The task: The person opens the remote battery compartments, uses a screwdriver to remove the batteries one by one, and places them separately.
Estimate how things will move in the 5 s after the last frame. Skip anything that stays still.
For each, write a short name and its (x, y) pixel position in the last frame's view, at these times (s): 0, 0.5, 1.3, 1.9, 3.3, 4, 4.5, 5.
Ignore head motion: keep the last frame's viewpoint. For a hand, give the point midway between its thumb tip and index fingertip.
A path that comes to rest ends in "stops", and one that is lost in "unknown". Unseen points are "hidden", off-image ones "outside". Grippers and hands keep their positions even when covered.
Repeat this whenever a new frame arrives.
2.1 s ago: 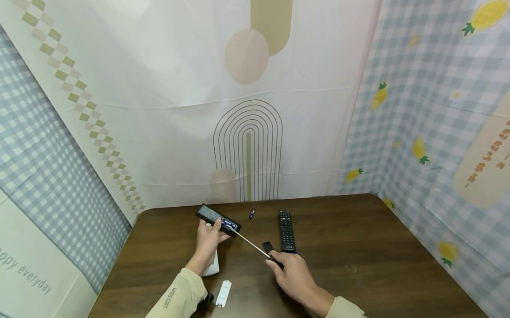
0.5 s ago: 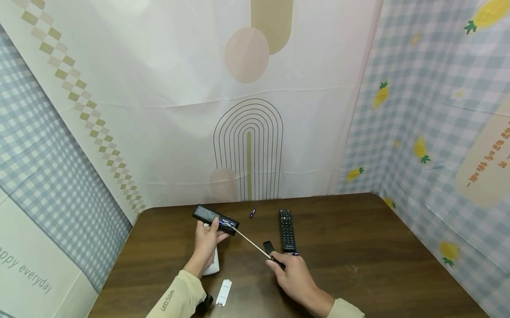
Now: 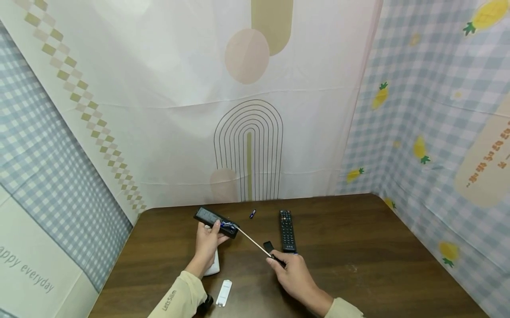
blue battery: (228, 224) (228, 227) (231, 226) (269, 277) hidden hidden hidden hidden

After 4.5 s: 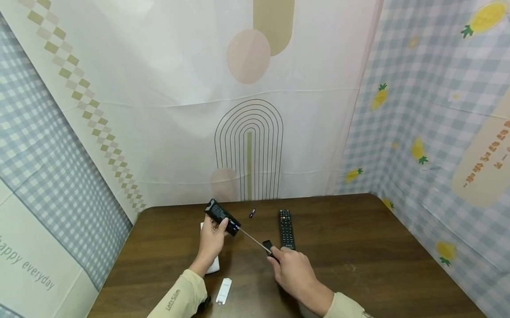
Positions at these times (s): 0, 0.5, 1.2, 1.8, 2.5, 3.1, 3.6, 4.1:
black remote with dark label: (222, 217) (222, 219) (217, 221) (219, 224) (220, 221) (219, 220) (231, 231) (243, 238)
black and yellow screwdriver: (266, 249) (270, 250) (270, 251) (269, 245) (271, 248) (273, 247) (277, 247) (284, 247)
blue battery: (234, 223) (234, 224) (232, 225) (231, 222) (267, 243) stops
left hand: (226, 215) (224, 216) (220, 217) (221, 220) (221, 217) (221, 217) (235, 225) (244, 230)
right hand: (271, 255) (273, 252) (271, 253) (270, 248) (274, 251) (276, 252) (280, 252) (286, 250)

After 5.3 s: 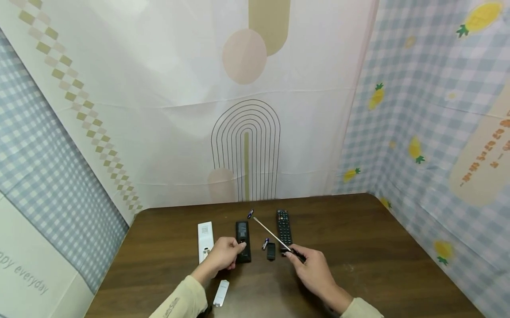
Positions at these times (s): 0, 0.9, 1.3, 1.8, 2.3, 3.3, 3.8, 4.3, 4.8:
black and yellow screwdriver: (285, 246) (327, 232) (335, 233) (348, 229) (355, 230) stops
left hand: (244, 249) (221, 261) (221, 260) (221, 258) (221, 257) (219, 253) (226, 252) (264, 247) (281, 231)
right hand: (288, 251) (329, 236) (338, 236) (350, 232) (356, 229) (307, 246) (308, 253) stops

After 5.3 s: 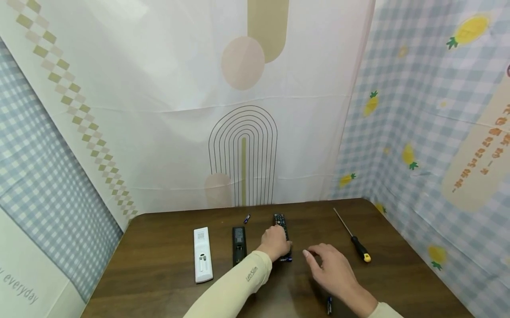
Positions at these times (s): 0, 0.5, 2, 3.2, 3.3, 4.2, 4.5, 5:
black remote with white label: (280, 234) (284, 234) (235, 236) (252, 236) stops
black battery cover: hidden hidden (236, 256) (252, 256) (252, 256) (249, 256) (248, 256) (260, 257)
left hand: (288, 241) (290, 245) (241, 240) (259, 245) (259, 245) (258, 241) stops
right hand: (305, 252) (302, 255) (293, 259) (256, 246) (256, 247) (256, 246) (255, 246) (260, 246)

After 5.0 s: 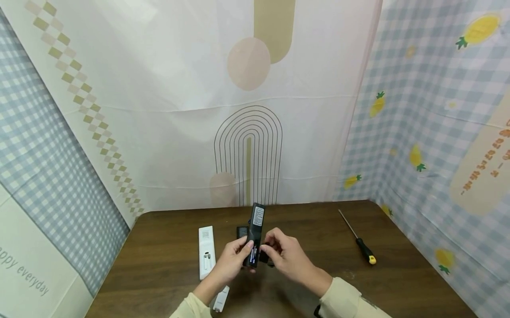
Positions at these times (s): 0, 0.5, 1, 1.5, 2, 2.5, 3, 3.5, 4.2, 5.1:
black remote with white label: (254, 235) (255, 232) (279, 226) (289, 234) stops
black battery cover: (265, 256) (290, 243) (310, 238) (310, 239) (305, 241) (313, 235) (316, 233) (321, 234) (316, 252) (311, 245)
left hand: (259, 240) (260, 239) (282, 234) (294, 239) (293, 241) (292, 242) (292, 242) (267, 243) (237, 258) (236, 259)
right hand: (265, 245) (292, 234) (314, 228) (313, 230) (309, 232) (320, 222) (322, 222) (324, 229) (318, 252) (312, 253)

